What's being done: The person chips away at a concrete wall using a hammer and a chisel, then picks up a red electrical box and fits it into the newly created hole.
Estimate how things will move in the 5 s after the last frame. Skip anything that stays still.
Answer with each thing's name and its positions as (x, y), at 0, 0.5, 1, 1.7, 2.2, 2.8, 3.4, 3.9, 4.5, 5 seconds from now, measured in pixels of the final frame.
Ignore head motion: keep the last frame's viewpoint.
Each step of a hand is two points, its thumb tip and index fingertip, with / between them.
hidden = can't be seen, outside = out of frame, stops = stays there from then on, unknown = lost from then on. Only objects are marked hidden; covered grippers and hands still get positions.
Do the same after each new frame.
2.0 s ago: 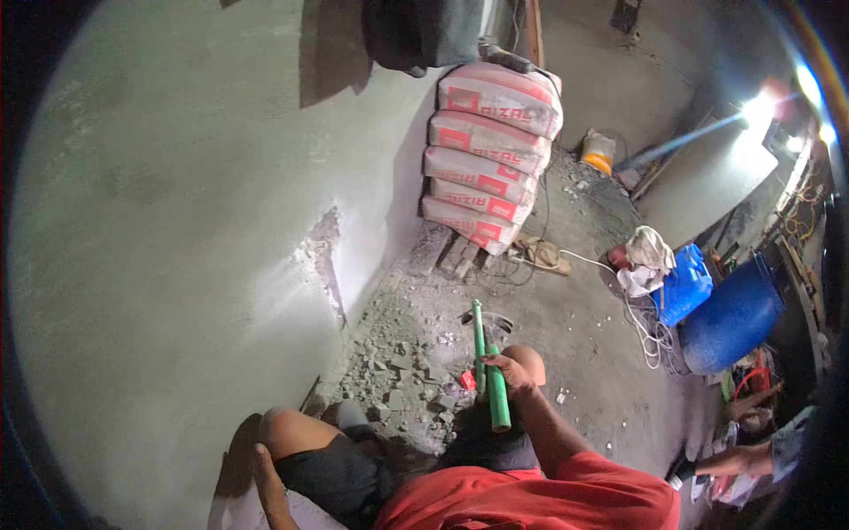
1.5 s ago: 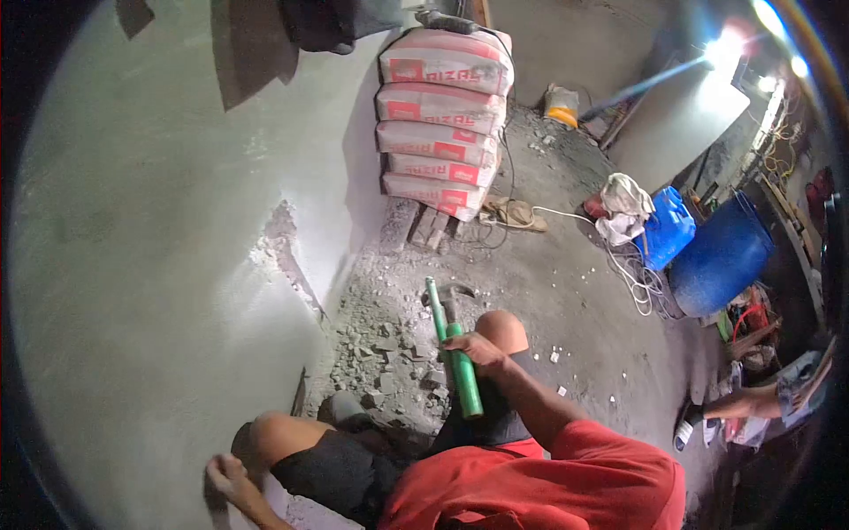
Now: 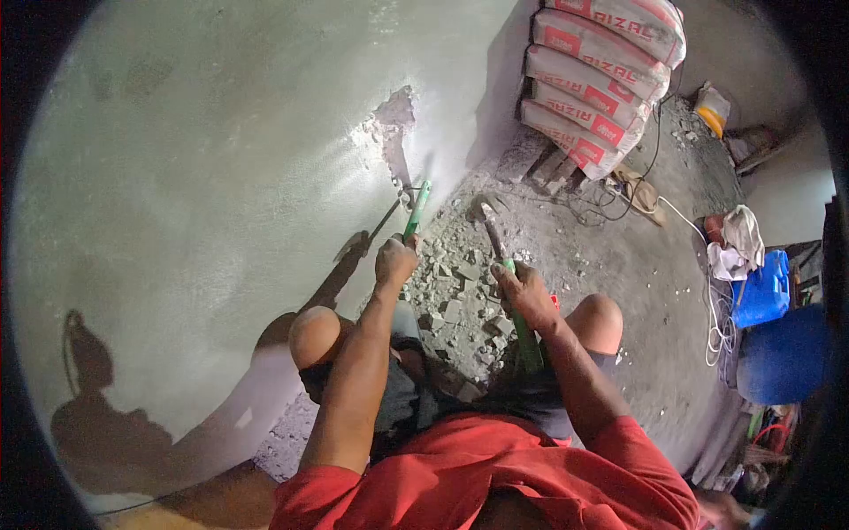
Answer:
claw hammer with green handle: (509, 269) (482, 249) (478, 238) (480, 227) (463, 235) (475, 241) (471, 248) (521, 207) (486, 224) (493, 213)
right hand: (498, 263)/(501, 282) (476, 244)/(473, 258) (474, 233)/(465, 250) (471, 226)/(464, 241) (454, 229)/(453, 248) (457, 239)/(454, 250) (443, 239)/(444, 250) (518, 212)/(495, 203) (488, 219)/(472, 243) (487, 218)/(476, 235)

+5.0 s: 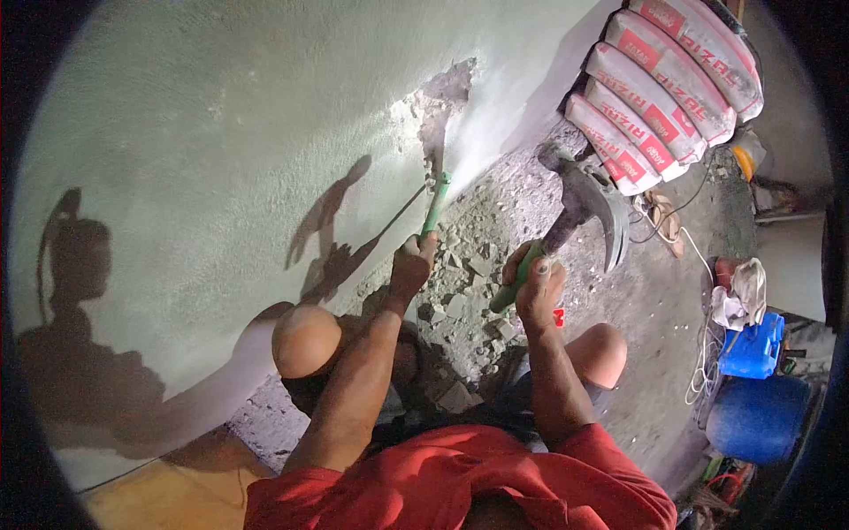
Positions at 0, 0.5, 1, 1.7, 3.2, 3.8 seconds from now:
claw hammer with green handle: (547, 245) (514, 218) (512, 214) (600, 222) (542, 264) (552, 266)
left hand: (431, 241)/(429, 236) (434, 229)/(428, 242) (435, 228)/(431, 246) (437, 229)/(430, 253) (443, 239)/(427, 244) (440, 225)/(425, 234)
right hand: (542, 254)/(519, 262) (508, 217)/(496, 234) (510, 209)/(493, 233) (595, 229)/(550, 218) (551, 263)/(524, 285) (559, 269)/(534, 287)

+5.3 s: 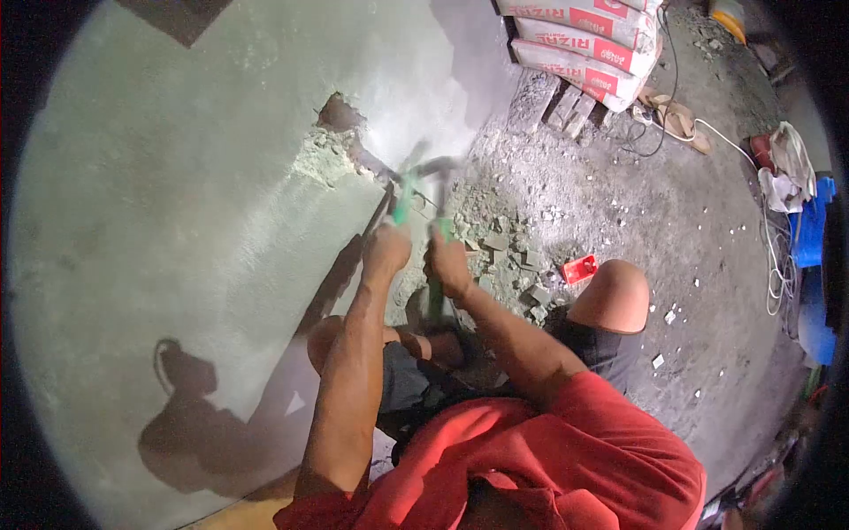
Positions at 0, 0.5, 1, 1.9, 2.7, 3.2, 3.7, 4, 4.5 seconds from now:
claw hammer with green handle: (439, 228) (506, 217) (466, 211) (463, 206) (428, 205) (474, 200) (481, 194) (488, 203) (448, 216)
chisel with green pipe handle: (401, 212) (408, 224) (383, 217) (393, 217) (387, 215) (397, 217) (388, 174) (390, 175) (395, 171)
left hand: (401, 221)/(387, 228) (408, 241)/(398, 244) (385, 227)/(397, 242) (397, 231)/(393, 240) (389, 227)/(399, 239) (396, 227)/(391, 240) (383, 183)/(359, 186) (386, 178)/(368, 177) (389, 172)/(375, 171)
right hand: (433, 223)/(429, 245) (498, 203)/(489, 222) (449, 222)/(462, 228) (449, 219)/(459, 215) (417, 215)/(436, 206) (464, 202)/(476, 215) (476, 188)/(472, 212) (484, 197)/(480, 222) (447, 201)/(443, 224)

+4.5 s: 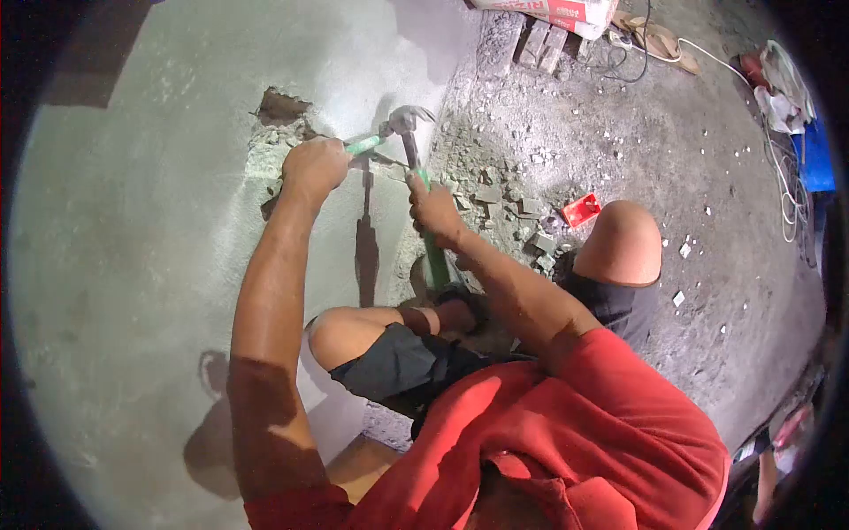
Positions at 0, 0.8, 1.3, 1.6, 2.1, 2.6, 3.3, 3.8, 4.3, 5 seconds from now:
claw hammer with green handle: (421, 182) (476, 138) (493, 169) (471, 177) (447, 180) (432, 174) (474, 172) (433, 171) (416, 181) (408, 167)
chisel with green pipe handle: (353, 148) (349, 162) (363, 187) (400, 207) (371, 205) (371, 204) (398, 207) (365, 193) (355, 195) (376, 193)
left hand: (346, 151)/(333, 153) (346, 167)/(326, 177) (369, 201)/(366, 207) (401, 222)/(389, 222) (379, 214)/(379, 230) (381, 212)/(386, 230) (397, 219)/(391, 226) (366, 202)/(376, 216) (361, 199)/(375, 214) (376, 205)/(380, 215)
right hand: (416, 167)/(417, 191) (445, 139)/(436, 157) (483, 159)/(482, 181) (458, 173)/(464, 197) (437, 181)/(442, 196) (414, 175)/(430, 182) (461, 170)/(475, 183) (421, 169)/(438, 188) (401, 187)/(427, 181) (398, 168)/(418, 187)

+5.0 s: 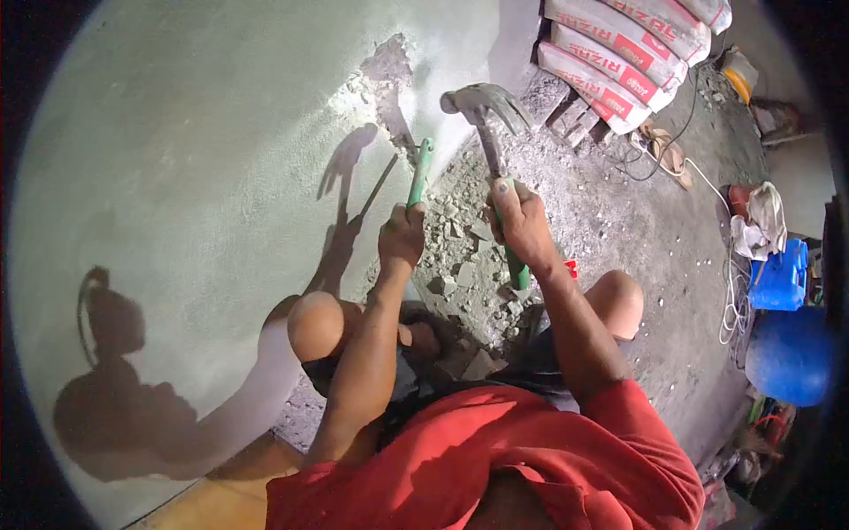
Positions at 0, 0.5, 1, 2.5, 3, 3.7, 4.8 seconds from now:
claw hammer with green handle: (501, 182) (521, 196) (470, 200) (522, 218) (506, 183) (467, 167) (480, 240)
chisel with green pipe handle: (418, 189) (418, 188) (416, 181) (417, 207) (399, 176) (396, 180) (403, 208)
left hand: (417, 201)/(409, 213) (418, 195)/(406, 206) (418, 188)/(401, 198) (418, 220)/(408, 228) (402, 181)/(404, 203) (402, 191)/(402, 210) (403, 217)/(383, 222)
right hand: (499, 178)/(495, 202) (520, 194)/(503, 214) (465, 191)/(458, 213) (525, 204)/(508, 227) (508, 176)/(497, 200) (461, 170)/(476, 182) (458, 246)/(465, 243)

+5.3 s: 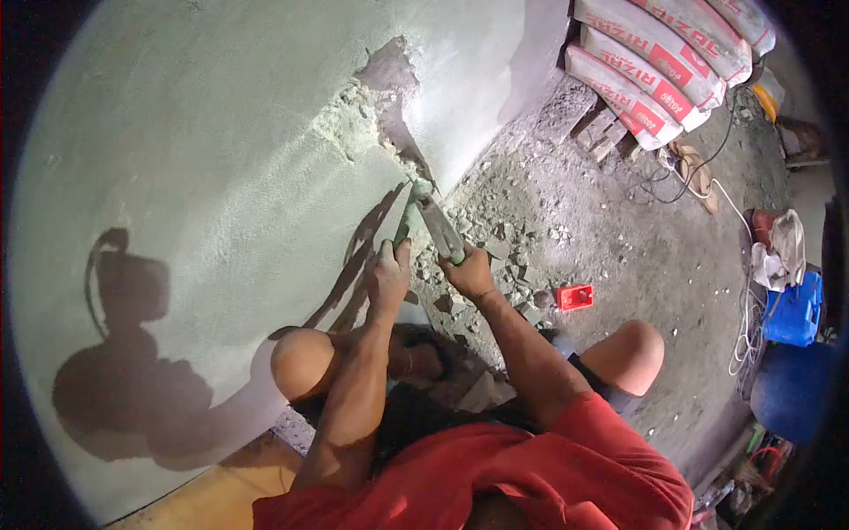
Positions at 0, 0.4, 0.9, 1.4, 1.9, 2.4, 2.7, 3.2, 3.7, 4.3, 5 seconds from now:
claw hammer with green handle: (452, 250) (457, 254) (461, 249) (544, 232) (512, 210) (458, 216) (459, 211) (519, 254) (539, 208) (531, 197) (520, 207)
chisel with green pipe handle: (405, 227) (409, 227) (407, 226) (438, 212) (411, 204) (369, 260) (363, 243) (421, 238) (423, 205) (431, 192) (394, 189)
left hand: (408, 239)/(395, 247) (411, 241)/(398, 247) (411, 234)/(401, 243) (441, 229)/(432, 243) (414, 218)/(430, 237) (370, 287)/(372, 296) (370, 273)/(380, 289) (422, 253)/(404, 257) (423, 216)/(406, 228) (438, 203)/(419, 223) (393, 203)/(387, 228)
right hand: (443, 257)/(448, 251) (450, 257)/(459, 248) (455, 245)/(460, 242) (526, 236)/(536, 234) (503, 210)/(505, 225) (447, 220)/(468, 225) (445, 216)/(460, 209) (511, 238)/(507, 263) (537, 197)/(525, 223) (527, 188)/(508, 213) (523, 201)/(511, 226)

